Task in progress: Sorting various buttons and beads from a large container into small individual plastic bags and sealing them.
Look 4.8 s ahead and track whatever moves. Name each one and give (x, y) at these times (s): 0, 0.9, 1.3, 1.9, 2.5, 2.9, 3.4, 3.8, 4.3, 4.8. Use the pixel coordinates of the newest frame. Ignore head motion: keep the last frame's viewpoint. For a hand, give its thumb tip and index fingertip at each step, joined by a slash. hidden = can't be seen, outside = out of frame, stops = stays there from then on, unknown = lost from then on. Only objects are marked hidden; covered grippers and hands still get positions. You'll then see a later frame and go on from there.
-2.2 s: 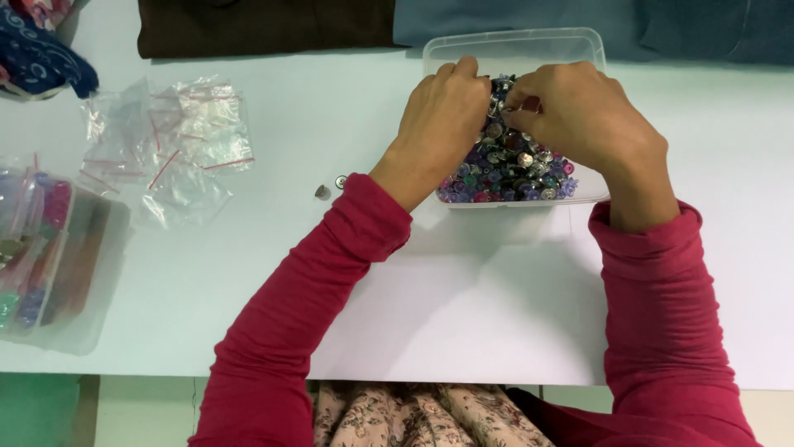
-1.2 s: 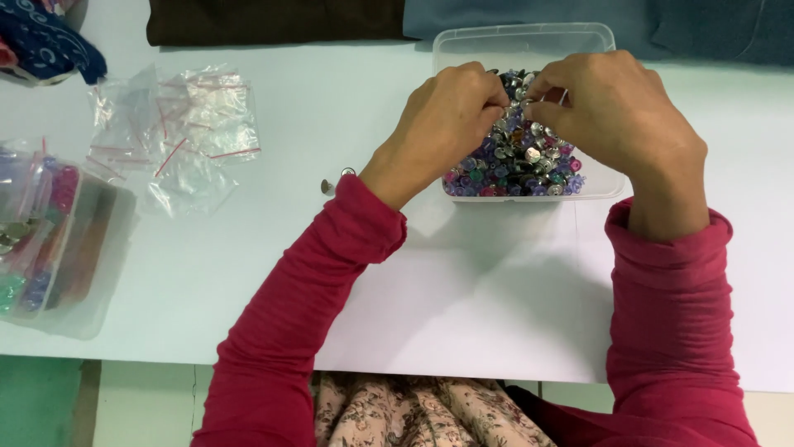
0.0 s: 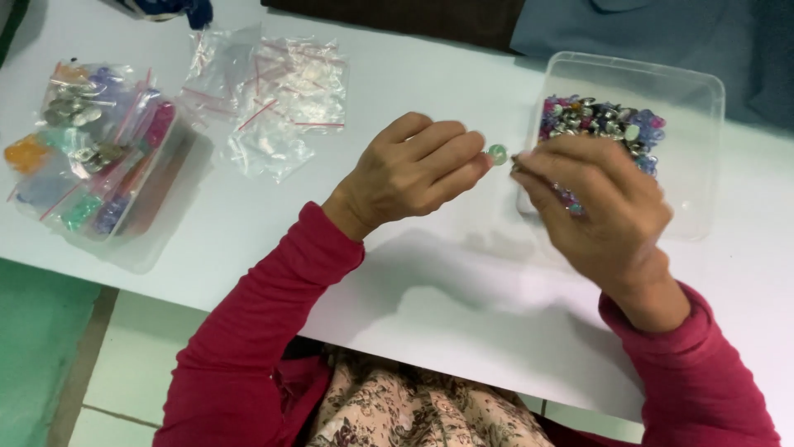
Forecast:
round metal shank button: (516, 161) (654, 74) (643, 78) (654, 75) (425, 214) (417, 177) (396, 180) stops
left hand: (489, 148)/(465, 167) (539, 128)/(554, 143) (558, 122)/(560, 138) (591, 138)/(634, 120) (402, 191)/(415, 152) (392, 180)/(403, 148) (409, 134)/(433, 120) (523, 143)/(548, 160) (536, 141)/(542, 158) (541, 128)/(550, 143)
right hand: (513, 169)/(527, 158) (662, 77)/(669, 76) (649, 83)/(660, 81) (663, 80)/(670, 76) (428, 224)/(424, 208) (421, 180)/(417, 169) (447, 187)/(441, 180) (616, 143)/(602, 144) (596, 142)/(605, 159) (608, 149)/(609, 157)

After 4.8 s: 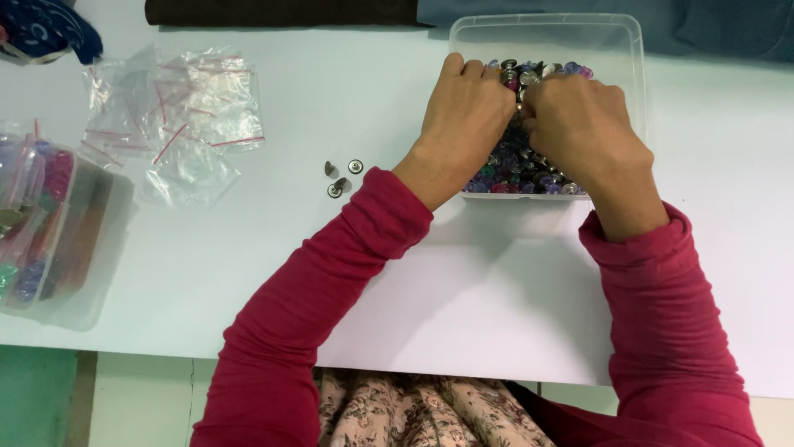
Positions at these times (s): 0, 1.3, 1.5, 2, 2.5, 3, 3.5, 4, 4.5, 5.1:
bronze metal shank button: hidden (460, 131) (442, 153) (430, 164) (405, 158) (366, 167) (347, 162) (338, 168) stops
bronze metal shank button: hidden hidden hidden hidden hidden (462, 134) (364, 172) (364, 169) stops
left hand: (476, 110)/(487, 125) (453, 140)/(450, 139) (433, 158)/(426, 161) (421, 169)/(416, 172) (397, 157)/(393, 172) (354, 164)/(358, 182) (333, 163)/(334, 167) (322, 138)/(330, 145) (486, 180)/(474, 191) (477, 142)/(497, 157)
right hand: (545, 122)/(547, 130) (495, 124)/(485, 118) (476, 134)/(465, 126) (472, 152)/(469, 137) (475, 150)/(497, 166) (460, 131)/(441, 132) (365, 173)/(348, 168) (361, 188)/(338, 174) (545, 180)/(524, 196) (565, 114)/(520, 92)

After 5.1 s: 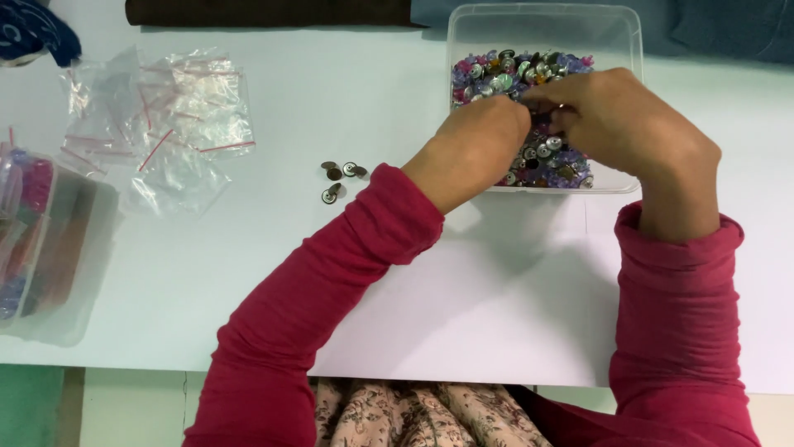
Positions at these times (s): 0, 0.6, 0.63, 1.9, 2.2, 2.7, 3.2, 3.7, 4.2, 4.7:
bronze metal shank button: hidden hidden hidden hidden (486, 130) (346, 200) (345, 191) stops
bronze metal shank button: hidden hidden hidden hidden hidden (366, 229) (360, 205) (366, 201) stops
left hand: (474, 148)/(494, 163) (470, 124)/(486, 131) (471, 124)/(486, 132) (503, 118)/(509, 121) (475, 139)/(478, 128) (339, 214)/(337, 201) (323, 194)/(324, 182) (522, 151)/(537, 144) (545, 127)/(544, 142) (519, 118)/(512, 134)
right hand: (564, 122)/(518, 99) (540, 144)/(538, 158) (540, 143)/(537, 158) (554, 133)/(551, 136) (554, 109)/(561, 134) (366, 233)/(360, 228) (358, 209)/(347, 197) (599, 111)/(577, 112) (606, 136)/(603, 140) (578, 115)/(556, 127)

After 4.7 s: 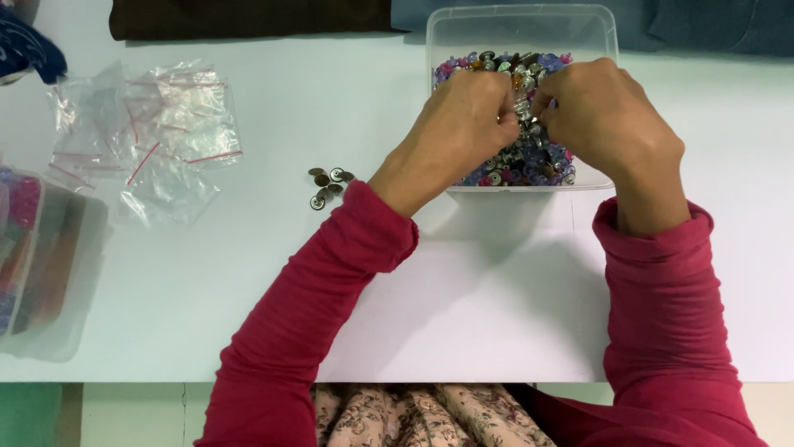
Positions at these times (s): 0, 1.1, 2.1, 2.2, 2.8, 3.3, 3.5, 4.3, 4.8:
small clear zip bag with red seal: hidden hidden hidden hidden (169, 232) (183, 245) (172, 263) (235, 165) (277, 187)
round metal shank button: hidden (516, 119) (359, 190) (362, 194) (362, 194) (362, 194) (362, 194) (362, 194) hidden
bronze metal shank button: hidden (501, 118) (336, 193) (338, 194) (342, 195) stops
left hand: (501, 118)/(494, 134) (498, 132)/(514, 67) (315, 219)/(308, 187) (311, 219)/(304, 189) (171, 228)/(164, 212) (194, 251)/(207, 251) (162, 246)/(214, 263) (260, 169)/(252, 171) (307, 184)/(289, 192)
right hand: (558, 113)/(538, 126) (534, 117)/(516, 120) (360, 190)/(346, 177) (359, 190)/(347, 182) (269, 209)/(257, 204) (216, 216)/(223, 215) (198, 226)/(203, 221) (328, 166)/(307, 159) (303, 191)/(304, 169)

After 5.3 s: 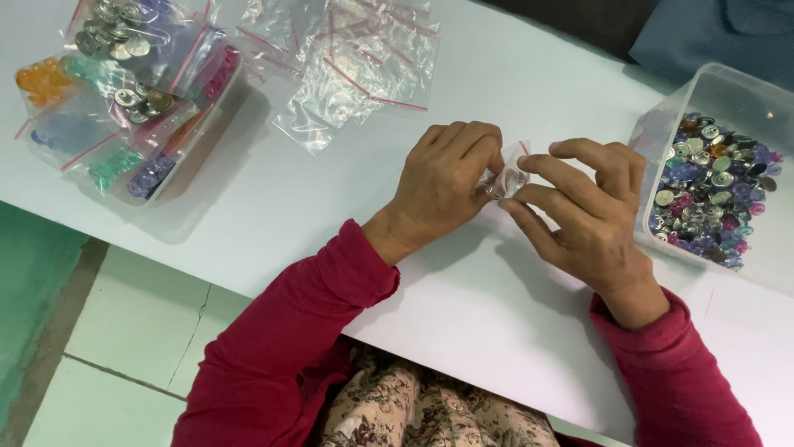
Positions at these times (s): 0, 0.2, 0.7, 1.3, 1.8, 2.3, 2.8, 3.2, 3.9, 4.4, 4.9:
small clear zip bag with red seal: (509, 174) (506, 179) (497, 180) (473, 153) (479, 171) (479, 172) (480, 172) (482, 173) (465, 143) (475, 158) (464, 125)
left hand: (511, 157)/(487, 169) (534, 216)/(536, 123) (521, 208)/(530, 156) (486, 183)/(495, 131) (493, 200)/(503, 143) (491, 202)/(503, 147) (493, 203)/(504, 149) (496, 202)/(505, 149) (487, 167)/(489, 114) (498, 187)/(508, 130) (496, 148)/(489, 82)
right hand: (502, 195)/(521, 196) (509, 199)/(524, 199) (519, 189)/(518, 186) (522, 189)/(522, 169) (530, 173)/(529, 170) (527, 182)/(529, 167) (525, 177)/(527, 167) (514, 171)/(511, 151) (493, 172)/(486, 158) (525, 153)/(511, 141) (516, 211)/(514, 190)

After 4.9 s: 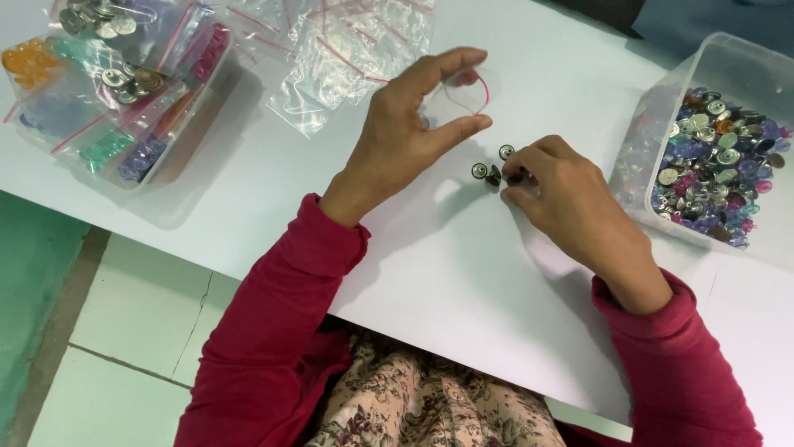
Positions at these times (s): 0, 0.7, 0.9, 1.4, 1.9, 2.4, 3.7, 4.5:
small clear zip bag with red seal: (454, 99) (470, 136) (454, 88) (467, 150) (456, 97) (454, 107) (467, 144) (476, 159)
bronze metal shank button: (491, 180) (491, 180) (491, 180) (510, 164) hidden hidden hidden hidden
left hand: (489, 125)/(480, 55) (494, 173)/(501, 110) (483, 112)/(471, 44) (480, 174)/(489, 129) (482, 122)/(475, 55) (485, 134)/(481, 69) (481, 175)/(490, 118) (484, 146)/(517, 109)
right hand: (512, 192)/(510, 170) (532, 134)/(524, 120) (497, 172)/(498, 151) (507, 174)/(502, 156) (519, 144)/(507, 131) (510, 148)/(502, 136) (513, 157)/(507, 146) (509, 167)/(511, 162)

